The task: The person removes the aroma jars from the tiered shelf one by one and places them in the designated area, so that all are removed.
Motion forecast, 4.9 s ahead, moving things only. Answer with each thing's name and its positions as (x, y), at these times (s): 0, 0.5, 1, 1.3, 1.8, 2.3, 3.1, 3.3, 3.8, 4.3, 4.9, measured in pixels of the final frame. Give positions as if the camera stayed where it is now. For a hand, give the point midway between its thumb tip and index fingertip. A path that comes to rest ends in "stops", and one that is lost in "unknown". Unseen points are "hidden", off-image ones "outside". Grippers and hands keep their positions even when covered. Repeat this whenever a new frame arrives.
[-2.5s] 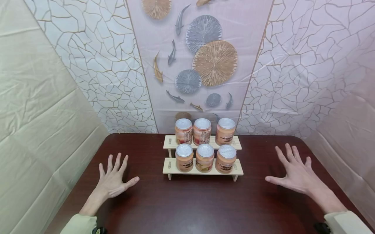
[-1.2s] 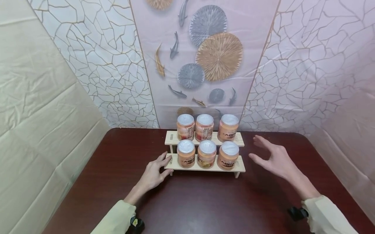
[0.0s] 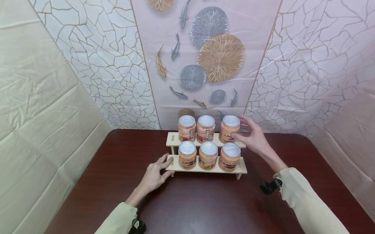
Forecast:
orange aroma jar with white lid: (230, 129) (230, 129) (230, 129) (232, 128) (241, 127) (255, 128) (263, 136) (263, 139) (265, 144) (263, 148) (261, 153)
right hand: (237, 125) (234, 125) (234, 125) (236, 124) (246, 123) (259, 124) (267, 133) (268, 135) (269, 141) (268, 145) (266, 149)

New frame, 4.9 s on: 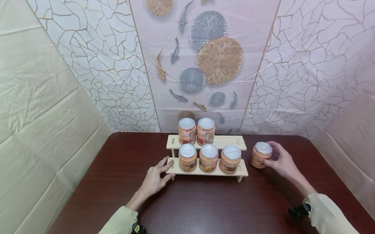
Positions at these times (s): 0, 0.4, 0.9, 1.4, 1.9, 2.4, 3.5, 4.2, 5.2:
orange aroma jar with red label: (206, 131) (206, 131) (206, 131) (206, 131) (206, 131) (206, 131) (206, 131) (208, 129) (228, 125)
right hand: (266, 151) (265, 153) (265, 153) (253, 136) (222, 126) (213, 127) (209, 127) (212, 125) (232, 120)

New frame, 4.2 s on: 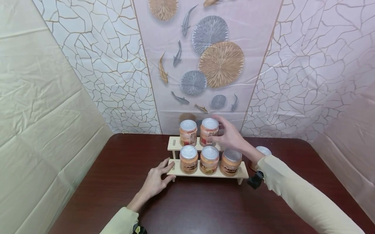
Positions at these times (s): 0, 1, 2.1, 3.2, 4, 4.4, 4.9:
orange aroma jar with red label: (209, 131) (229, 127) (261, 129) (286, 137) (288, 147) (286, 149) (284, 153)
right hand: (213, 127) (233, 123) (264, 124) (291, 132) (293, 142) (292, 145) (288, 150)

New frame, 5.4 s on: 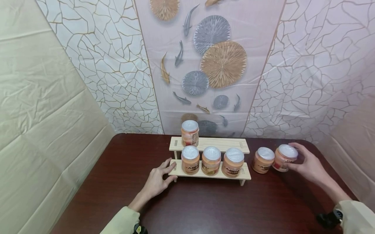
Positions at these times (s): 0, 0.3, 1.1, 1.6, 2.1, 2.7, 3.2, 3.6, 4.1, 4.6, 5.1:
right hand: (288, 154) (288, 156) (286, 159) (286, 158) (263, 131) (221, 126) (205, 128) (198, 129) (194, 129) stops

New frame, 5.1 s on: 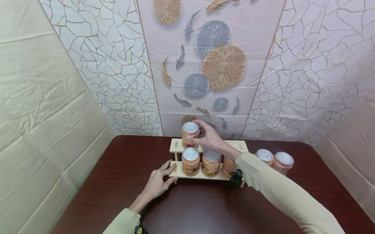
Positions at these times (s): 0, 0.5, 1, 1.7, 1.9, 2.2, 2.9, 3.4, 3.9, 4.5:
orange aroma jar with red label: (190, 135) (193, 134) (202, 133) (219, 132) (225, 133) (235, 132) (263, 132) (285, 135) (300, 139) (305, 147)
right hand: (194, 130) (197, 130) (206, 128) (222, 126) (229, 126) (239, 126) (269, 126) (290, 130) (303, 135) (309, 143)

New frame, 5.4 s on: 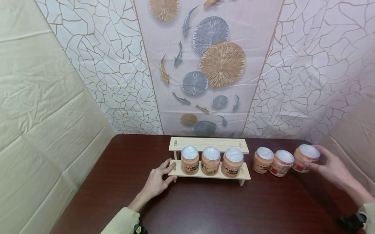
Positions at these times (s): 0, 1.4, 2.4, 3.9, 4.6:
orange aroma jar with red label: (305, 159) (301, 164) stops
right hand: (309, 154) (305, 161) (305, 161) (247, 161) (238, 160)

